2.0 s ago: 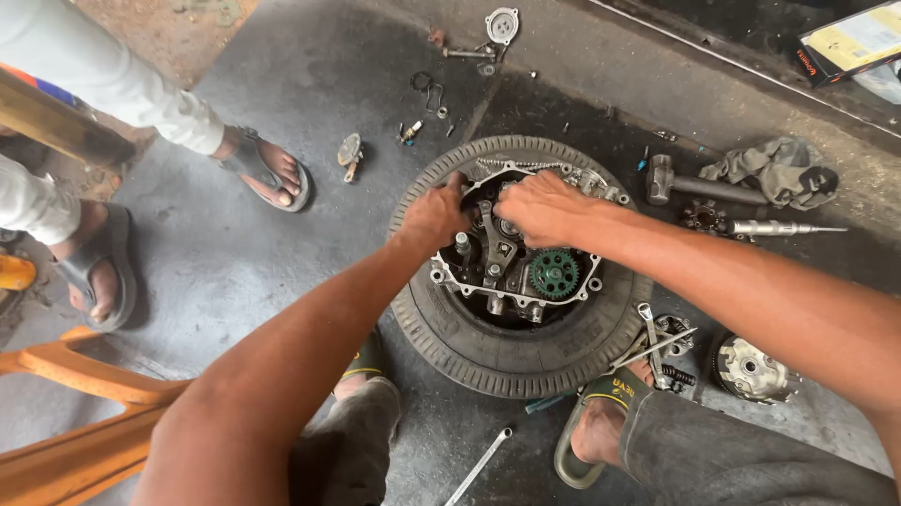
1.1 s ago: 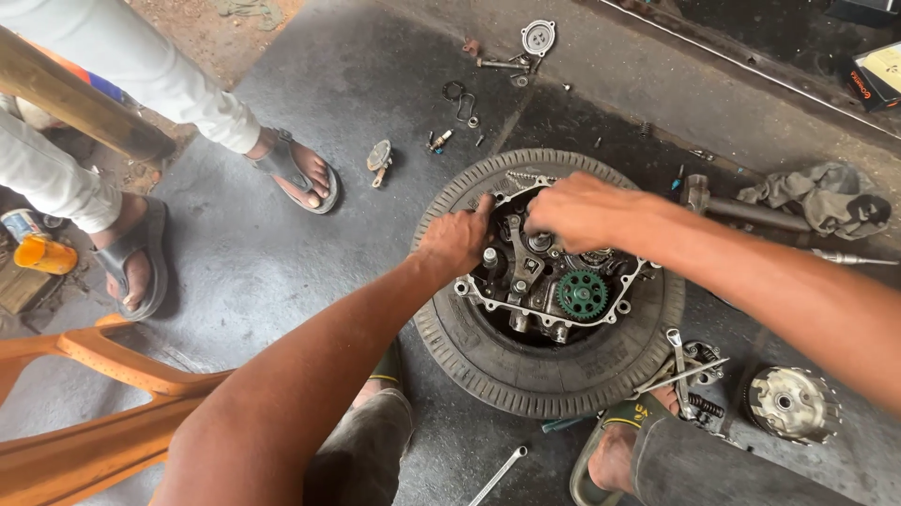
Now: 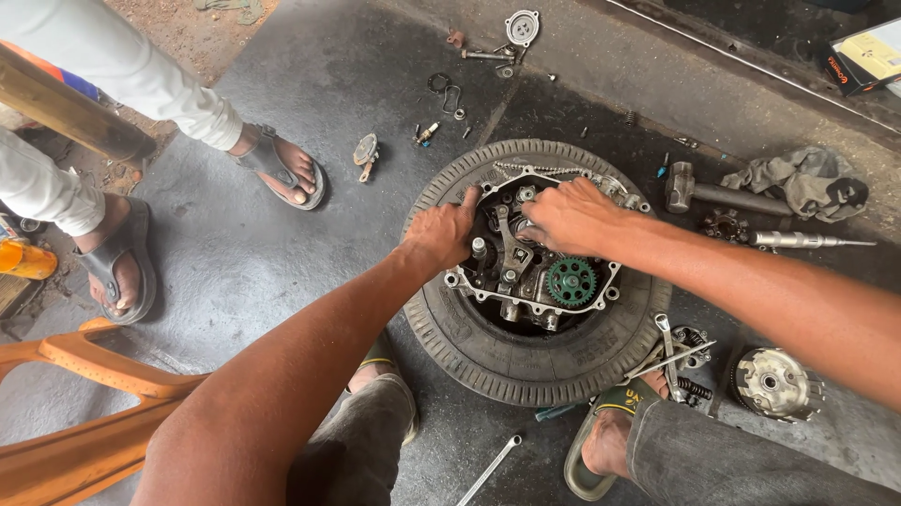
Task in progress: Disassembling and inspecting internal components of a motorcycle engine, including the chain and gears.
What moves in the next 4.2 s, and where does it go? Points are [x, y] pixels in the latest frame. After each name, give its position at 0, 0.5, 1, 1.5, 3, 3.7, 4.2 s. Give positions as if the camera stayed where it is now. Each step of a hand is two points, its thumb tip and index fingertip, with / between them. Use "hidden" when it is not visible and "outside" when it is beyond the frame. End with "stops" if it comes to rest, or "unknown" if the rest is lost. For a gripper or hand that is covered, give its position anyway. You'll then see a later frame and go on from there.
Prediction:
right hand: [525, 240]/[544, 222] [526, 238]/[551, 224] [523, 237]/[554, 220] [556, 224]/[528, 222] [532, 245]/[516, 214] [541, 230]/[544, 221] [541, 233]/[549, 224]

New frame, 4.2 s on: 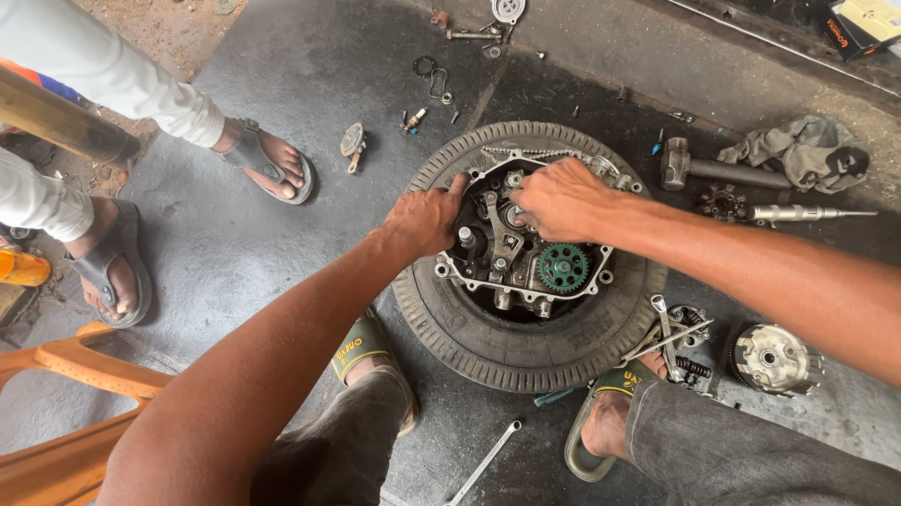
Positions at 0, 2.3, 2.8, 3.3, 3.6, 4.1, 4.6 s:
slim silver ring spanner: [484, 462] hidden [328, 361] [419, 286] [426, 340] [472, 346] [496, 333]
long silver ring spanner: [667, 339] [667, 339] [667, 339] [667, 339] [667, 339] [662, 345] [629, 296]
right hand: [535, 217]/[543, 207] [545, 229]/[520, 226] [530, 233]/[524, 230] [535, 236]/[518, 232] [558, 251]/[519, 219] [658, 357]/[662, 335] [588, 297]/[608, 296]

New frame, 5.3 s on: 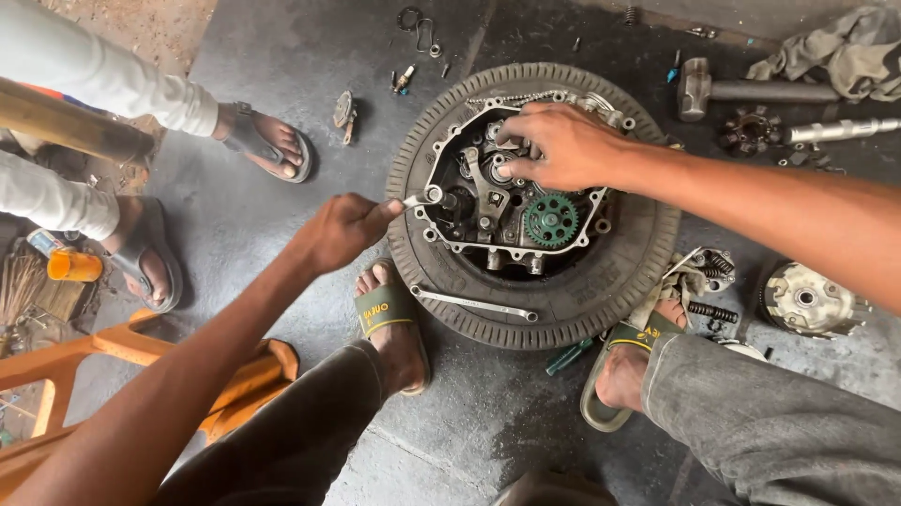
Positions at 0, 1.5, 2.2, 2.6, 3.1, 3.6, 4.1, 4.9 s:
long silver ring spanner: [360, 219] [392, 245] [400, 257] [406, 263] [412, 264] stops
left hand: [397, 200]/[361, 244] [412, 239]/[390, 265] [418, 243]/[401, 279] [422, 250]/[410, 288] [424, 249]/[417, 288] stops
right hand: [502, 175]/[504, 140] [533, 170]/[509, 163] [532, 169]/[526, 173] [533, 168]/[529, 174] [519, 178]/[527, 171] [539, 162]/[539, 168] [531, 162]/[544, 166] [497, 172]/[543, 170]

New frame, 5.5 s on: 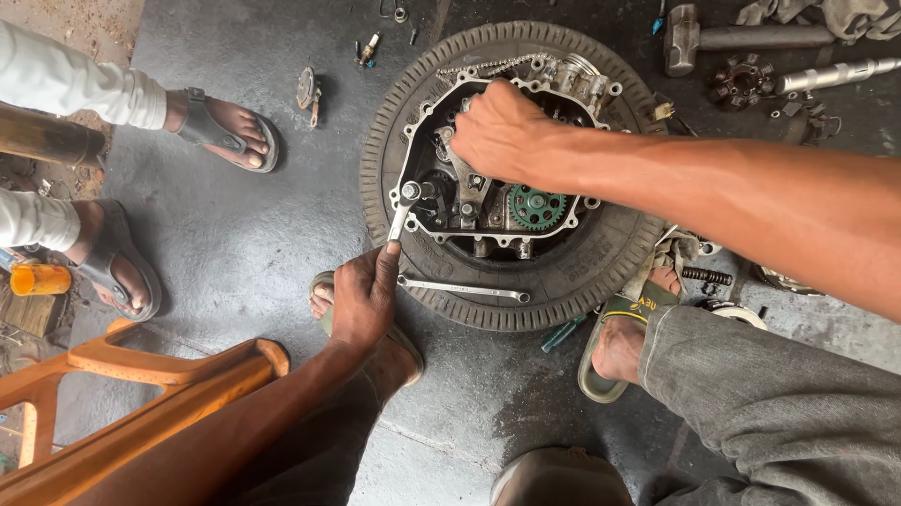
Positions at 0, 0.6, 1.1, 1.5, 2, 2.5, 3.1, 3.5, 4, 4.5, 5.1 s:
long silver ring spanner: [386, 259] [418, 275] [423, 277] [423, 283] [396, 280] [340, 191] [320, 198] [327, 198] [335, 238] [349, 258] [350, 260]
open motorcycle engine crankcase with green gear: [497, 159] [499, 157] [501, 156] [502, 161] [510, 169] [512, 170] [510, 177] [503, 175] [507, 184] [503, 176] [502, 178]
left hand: [394, 244]/[395, 285] [418, 245]/[428, 286] [421, 239]/[434, 283] [420, 244]/[434, 287] [396, 272]/[402, 311] [359, 192]/[348, 204] [296, 192]/[291, 174] [305, 192]/[297, 195] [323, 229]/[302, 246] [331, 256]/[317, 282] [334, 259]/[320, 282]
right hand: [497, 138]/[514, 144] [502, 149]/[507, 149] [507, 137]/[505, 137] [511, 150]/[489, 146] [521, 165]/[478, 157] [519, 161]/[480, 155] [510, 173]/[473, 163] [505, 167]/[479, 164] [508, 174]/[485, 170] [501, 159]/[522, 160] [500, 186]/[530, 155]

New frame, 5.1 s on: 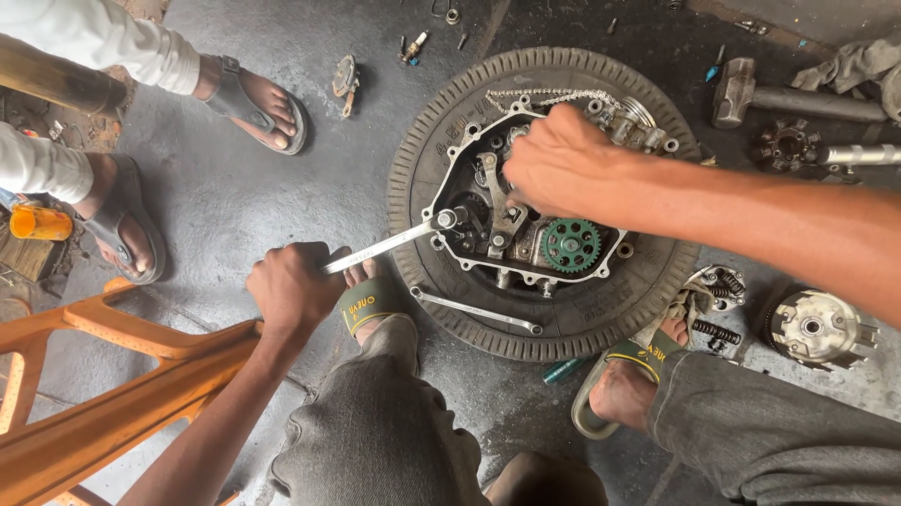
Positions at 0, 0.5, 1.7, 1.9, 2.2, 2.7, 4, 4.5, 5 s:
left hand: [347, 251]/[330, 272] [346, 253]/[327, 278] [345, 254]/[326, 279] [346, 255]/[327, 276] [345, 256]/[330, 276] [341, 258]/[330, 269] [338, 258]/[328, 270] stops
right hand: [530, 204]/[567, 179] [529, 200]/[562, 174] [509, 186]/[546, 174] [508, 198]/[553, 170] [514, 183]/[561, 177] [542, 170]/[515, 175] [537, 192]/[526, 175] [532, 188]/[529, 176] [534, 198]/[522, 173]

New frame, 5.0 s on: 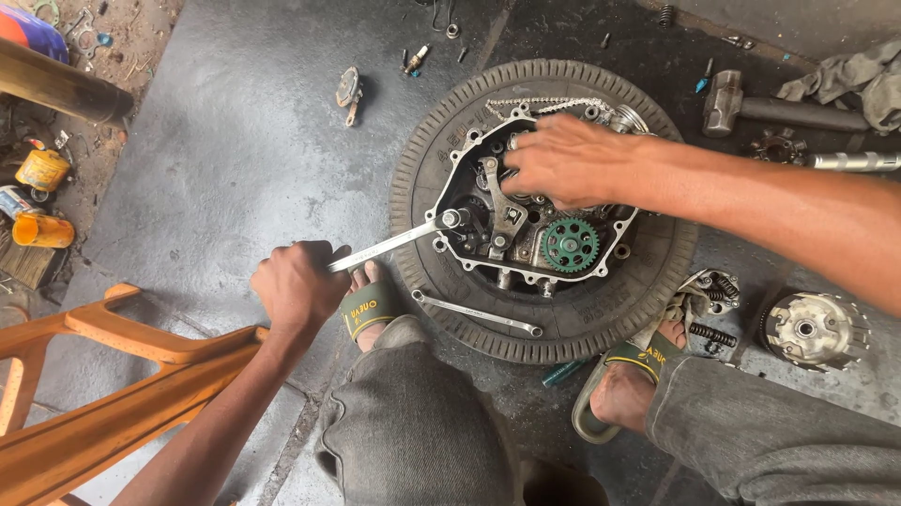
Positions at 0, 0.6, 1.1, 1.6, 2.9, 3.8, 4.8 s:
long silver ring spanner: [367, 254] [372, 222] [370, 227] [358, 175] [311, 241] stops
open motorcycle engine crankcase with green gear: [535, 198] [547, 183] [554, 183] [554, 187] [556, 186] [561, 191] [563, 196]
left hand: [338, 262]/[332, 269] [343, 217]/[326, 239] [379, 232]/[356, 233] [371, 184]/[356, 177] [371, 166]/[367, 143] [544, 175]/[528, 174] [549, 188]/[518, 182]
right hand: [535, 202]/[524, 178] [535, 186]/[558, 155] [563, 162]/[565, 157] [545, 184]/[593, 166] [583, 161]/[558, 161] [613, 111]/[596, 100] [628, 122]/[600, 105]

